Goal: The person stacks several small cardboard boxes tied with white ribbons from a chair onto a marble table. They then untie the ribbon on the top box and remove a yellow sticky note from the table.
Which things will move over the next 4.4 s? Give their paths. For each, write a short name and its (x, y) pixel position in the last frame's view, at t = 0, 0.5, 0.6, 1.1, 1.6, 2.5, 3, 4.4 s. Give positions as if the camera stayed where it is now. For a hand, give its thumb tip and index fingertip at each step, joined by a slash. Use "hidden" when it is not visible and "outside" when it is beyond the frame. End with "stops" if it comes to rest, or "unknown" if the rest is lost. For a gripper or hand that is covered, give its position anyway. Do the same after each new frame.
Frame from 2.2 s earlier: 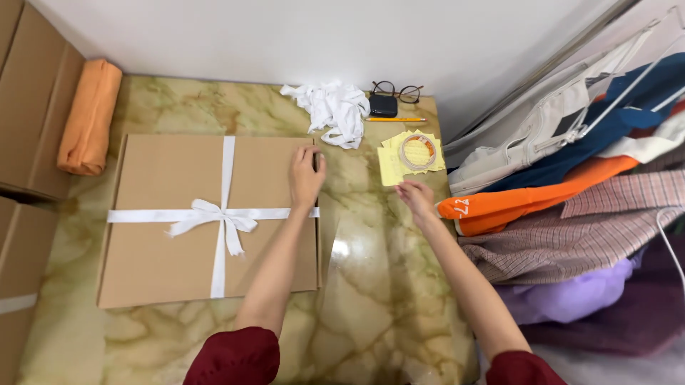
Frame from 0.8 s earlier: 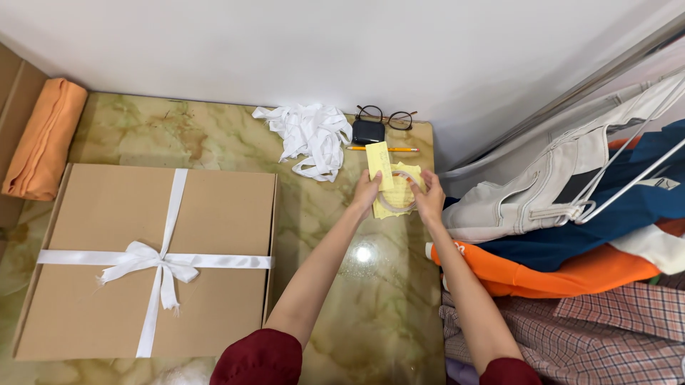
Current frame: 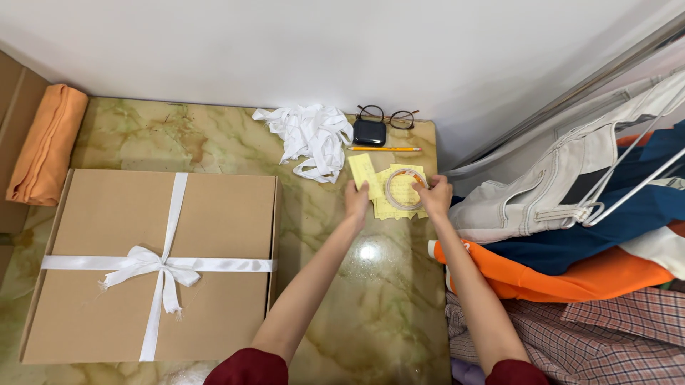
small yellow sticky note: (365, 175) (379, 175) (378, 174) (375, 176) (375, 176) (362, 182) (382, 165) (360, 186)
roll of clear tape: (406, 189) (409, 184) (408, 183) (403, 185) (403, 186) (398, 209) (402, 223) (402, 223)
pile of yellow notes: (400, 192) (405, 189) (404, 187) (401, 189) (401, 189) (394, 211) (397, 224) (397, 224)
left hand: (368, 182)/(365, 183) (383, 180)/(383, 182) (382, 179)/(381, 181) (379, 179)/(381, 182) (378, 179)/(379, 181) (362, 188)/(358, 189) (356, 161)/(350, 153) (169, 282)/(174, 276)
right hand: (413, 184)/(432, 177) (411, 179)/(422, 177) (412, 178)/(423, 175) (412, 179)/(423, 171) (411, 176)/(421, 170) (397, 195)/(421, 182) (397, 165)/(405, 164) (252, 270)/(257, 287)

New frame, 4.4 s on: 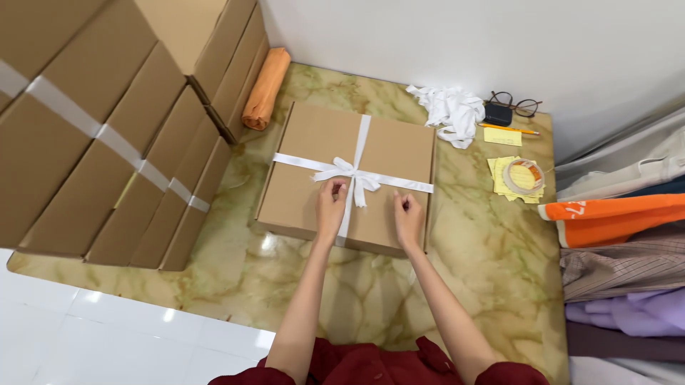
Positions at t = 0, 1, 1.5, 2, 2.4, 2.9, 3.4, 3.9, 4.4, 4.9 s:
white ribbon: (353, 173) (356, 176) (354, 173) (356, 172) (364, 175) (367, 176) (368, 179) (366, 182) (370, 160) (357, 217)
left hand: (344, 187)/(345, 184) (339, 186)/(338, 183) (324, 180)/(325, 179) (306, 170)/(294, 163) (364, 201)/(355, 184) (355, 189)/(346, 172) (341, 178)/(337, 167) (314, 154)/(308, 164) (299, 131)/(291, 144) (284, 193)/(267, 198)
right hand: (397, 194)/(399, 208) (374, 196)/(379, 199) (393, 197)/(392, 200) (426, 194)/(423, 195) (377, 168)/(381, 165) (386, 157)/(374, 165) (400, 189)/(404, 191) (416, 180)/(427, 192) (440, 164)/(444, 180) (440, 222)/(438, 237)

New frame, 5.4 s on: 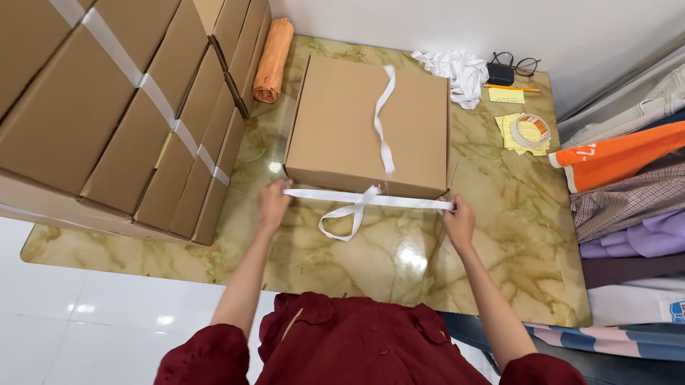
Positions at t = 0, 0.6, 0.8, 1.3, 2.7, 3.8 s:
white ribbon: (366, 199) (372, 205) (373, 209) (376, 221) (344, 215) (354, 197)
left hand: (291, 182)/(286, 193) (382, 202)/(365, 212) (385, 210)/(378, 217) (386, 229)/(382, 238) (340, 198)/(343, 204) (357, 183)/(363, 190)
right hand: (442, 202)/(449, 209) (383, 217)/(384, 217) (373, 236)/(375, 236) (371, 187)/(363, 198) (355, 200)/(352, 204) (348, 225)/(344, 224)

